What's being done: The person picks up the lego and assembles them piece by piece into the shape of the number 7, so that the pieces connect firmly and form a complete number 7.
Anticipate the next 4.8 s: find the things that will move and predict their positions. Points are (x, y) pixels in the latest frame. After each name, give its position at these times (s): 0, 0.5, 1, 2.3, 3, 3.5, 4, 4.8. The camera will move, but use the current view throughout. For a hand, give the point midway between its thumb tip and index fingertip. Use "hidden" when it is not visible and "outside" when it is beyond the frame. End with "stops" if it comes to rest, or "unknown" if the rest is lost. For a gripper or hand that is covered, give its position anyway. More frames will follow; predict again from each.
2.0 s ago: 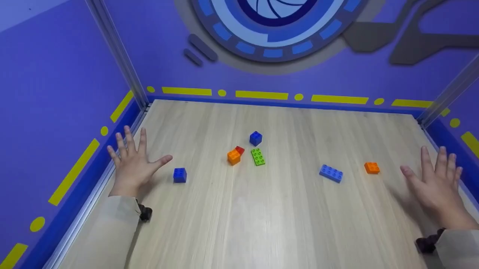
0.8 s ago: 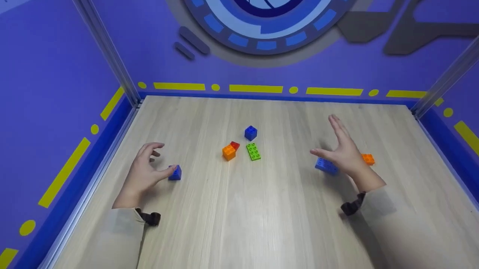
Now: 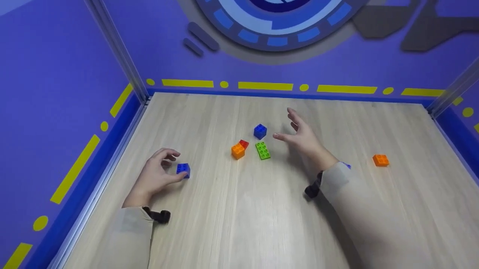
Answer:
dark blue square brick: (183, 170) (183, 170) (183, 170) (205, 170) (249, 166) (274, 172) (278, 177) (281, 184)
dark blue square brick: (260, 132) (260, 132) (260, 131) (276, 157) (278, 186) (280, 191) (280, 191) (279, 197)
left hand: (187, 168) (186, 171) (187, 172) (209, 174) (254, 169) (278, 175) (282, 181) (286, 187)
right hand: (283, 124) (266, 128) (263, 133) (279, 158) (281, 187) (283, 193) stops

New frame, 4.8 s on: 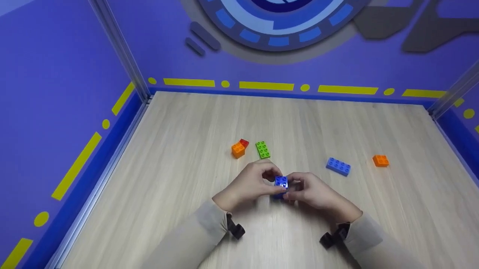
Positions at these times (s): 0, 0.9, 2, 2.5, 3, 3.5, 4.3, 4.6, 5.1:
tall orange square brick: (238, 150) (238, 150) (238, 150) (240, 148) (239, 148) (243, 145) (260, 150) (265, 153) (275, 162)
left hand: (286, 186) (286, 189) (288, 187) (246, 150) (240, 152) (243, 149) (260, 153) (264, 156) (273, 165)

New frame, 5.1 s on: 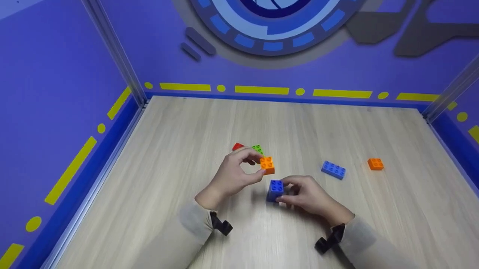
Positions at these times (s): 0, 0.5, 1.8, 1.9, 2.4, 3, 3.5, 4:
tall orange square brick: (267, 165) (276, 177) (279, 181) stops
left hand: (267, 168) (276, 180) (284, 182) (284, 182) (284, 182) (282, 183) (282, 183) (271, 172)

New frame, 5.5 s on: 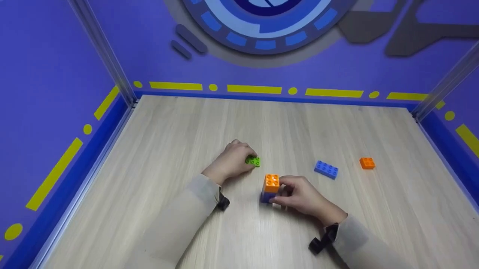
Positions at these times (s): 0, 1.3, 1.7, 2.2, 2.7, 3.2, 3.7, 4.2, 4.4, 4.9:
lime green 2x4 plate: (253, 161) (260, 168) (264, 177) stops
left hand: (259, 164) (270, 173) (274, 181) (277, 183) (274, 183) (272, 183) (273, 184) (268, 173) (247, 150) (232, 147)
right hand: (273, 198) (273, 198) (272, 198) (280, 178) (278, 180) stops

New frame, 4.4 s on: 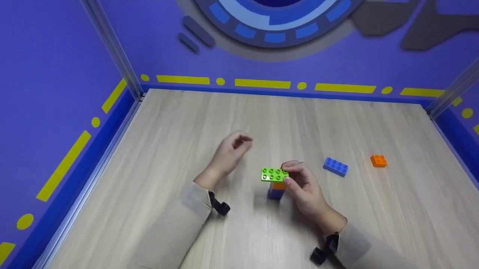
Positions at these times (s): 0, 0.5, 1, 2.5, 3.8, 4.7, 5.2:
small red square plate: (237, 143) (237, 143) (237, 142) (254, 150) (255, 170) stops
left hand: (255, 145) (239, 142) (240, 147) (256, 156) (262, 177) stops
right hand: (285, 178) (286, 178) (285, 177) (284, 179) (285, 178) (295, 169) (338, 158)

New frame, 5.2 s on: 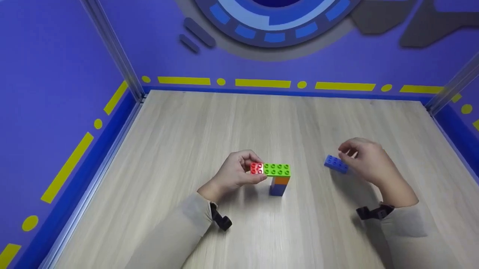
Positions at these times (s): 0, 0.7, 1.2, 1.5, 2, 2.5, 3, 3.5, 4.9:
light blue 2x4 brick: (336, 164) (337, 164) (330, 156) (317, 152) (289, 153) (269, 158) (265, 160) (263, 161) (263, 164)
right hand: (340, 155) (341, 167) (335, 162) (324, 159) (297, 159) (276, 163) (272, 164) stops

